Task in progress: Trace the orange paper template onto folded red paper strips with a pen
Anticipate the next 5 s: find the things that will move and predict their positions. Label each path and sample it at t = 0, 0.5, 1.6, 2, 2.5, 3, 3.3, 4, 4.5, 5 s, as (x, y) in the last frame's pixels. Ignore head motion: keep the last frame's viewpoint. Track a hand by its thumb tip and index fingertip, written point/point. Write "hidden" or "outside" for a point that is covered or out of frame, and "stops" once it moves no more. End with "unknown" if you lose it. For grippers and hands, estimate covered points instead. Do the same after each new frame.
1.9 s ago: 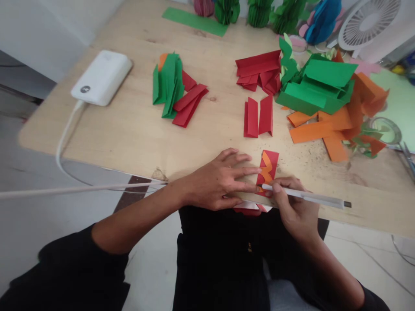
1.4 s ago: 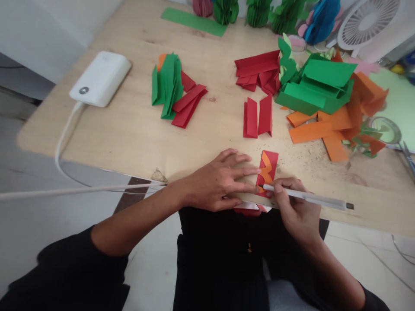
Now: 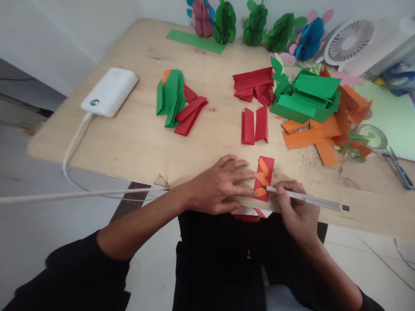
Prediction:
white pen: (307, 199) (311, 204) (295, 206) (295, 206) (296, 200) (329, 191) (330, 193) (347, 207) (341, 208) (346, 209)
orange zigzag paper template: (262, 177) (262, 177) (266, 181) (265, 189) (272, 180) (298, 174) (298, 176) (308, 186) (304, 187) (305, 188)
folded red paper strip: (261, 124) (261, 124) (261, 124) (261, 124) (261, 124) (267, 128) (280, 125) (273, 179) (330, 191) (330, 191)
left hand: (239, 205)/(254, 198) (239, 206)/(255, 199) (262, 182)/(258, 179) (260, 180)/(259, 179) (265, 181)/(265, 183) (270, 144)/(264, 141) (265, 136)/(263, 139) (259, 198)/(260, 189) (259, 193)/(255, 197) (268, 173)/(270, 165)
right hand: (277, 187)/(274, 192) (280, 189)/(275, 182) (283, 192)/(280, 180) (286, 193)/(282, 180) (282, 187)/(279, 173) (310, 172)/(306, 162) (311, 175)/(308, 164) (320, 184)/(320, 174) (317, 187)/(315, 174) (322, 186)/(318, 173)

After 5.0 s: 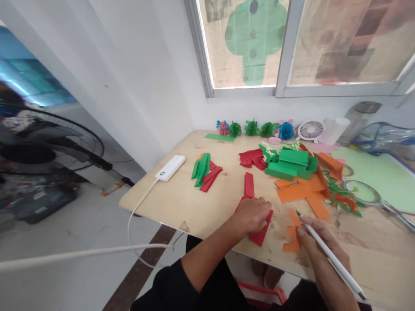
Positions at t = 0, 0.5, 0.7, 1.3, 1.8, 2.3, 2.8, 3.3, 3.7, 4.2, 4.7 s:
white pen: (329, 253) (325, 251) (325, 251) (328, 255) (315, 249) (302, 245) (288, 232) (283, 231) (279, 233) (315, 245) (329, 256)
orange zigzag paper template: (294, 233) (291, 233) (291, 230) (293, 234) (283, 232) (274, 231) (265, 222) (263, 222) (261, 223) (286, 230) (295, 237)
folded red paper strip: (261, 228) (261, 227) (260, 228) (261, 229) (222, 179) stops
folded red paper strip: (240, 206) (240, 206) (240, 206) (240, 206) (240, 206) (246, 219) (245, 217) (246, 218) (248, 218) (253, 227) (252, 228)
left hand: (265, 222)/(267, 214) (265, 218)/(270, 213) (265, 218)/(269, 214) (263, 215)/(269, 213) (223, 173)/(229, 168) (248, 221)/(245, 231) (241, 218)/(247, 210) (248, 230)/(255, 227) (251, 234)/(256, 236) (264, 223)/(267, 228) (250, 216)/(251, 221)
right hand: (299, 227)/(302, 219) (296, 225)/(298, 219) (295, 226)/(298, 218) (296, 229)/(299, 221) (287, 226)/(289, 220) (278, 225)/(281, 219) (268, 217)/(270, 211) (265, 215)/(266, 211) (264, 217)/(265, 213) (288, 222)/(293, 218) (295, 227)/(301, 222)

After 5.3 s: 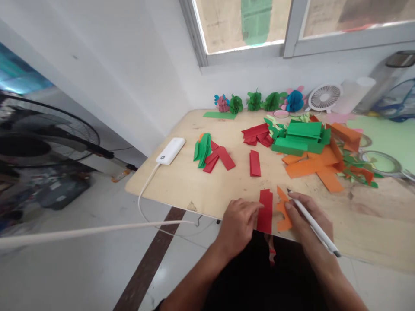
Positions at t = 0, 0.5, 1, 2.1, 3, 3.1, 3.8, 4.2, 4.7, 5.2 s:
white pen: (314, 223) (301, 216) (284, 209) (277, 213) stops
orange zigzag paper template: (283, 209) (276, 206) (269, 203) (266, 200) stops
folded red paper strip: (265, 212) (268, 205) stops
left hand: (256, 213)/(265, 211) (267, 216)/(268, 214) (265, 215)/(265, 214) (265, 213)/(264, 210) (264, 210)/(263, 212) stops
right hand: (286, 203)/(289, 197) (279, 200)/(280, 194) (273, 197)/(272, 191) (275, 209)/(266, 194) (275, 210)/(265, 198) (273, 210)/(265, 197) (270, 209)/(262, 193) (274, 209)/(263, 194) (279, 207)/(267, 196) (278, 207)/(265, 196)

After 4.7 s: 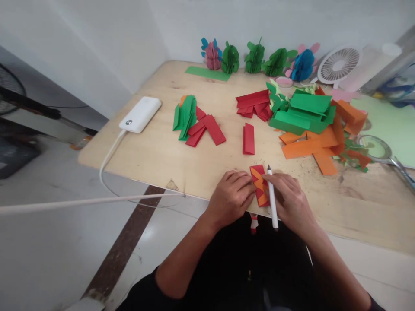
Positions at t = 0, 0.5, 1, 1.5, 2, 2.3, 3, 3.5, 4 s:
white pen: (272, 199) (270, 199) (270, 198) (269, 199) (269, 198) (269, 198) (269, 199) (289, 219) (286, 222)
right hand: (273, 190)/(261, 179) (272, 190)/(260, 178) (270, 190)/(259, 177) (271, 191)/(258, 174) (270, 191)/(259, 178) (269, 191)/(259, 179) (267, 193)/(264, 183) (274, 203)/(272, 198) (274, 204)/(270, 201)

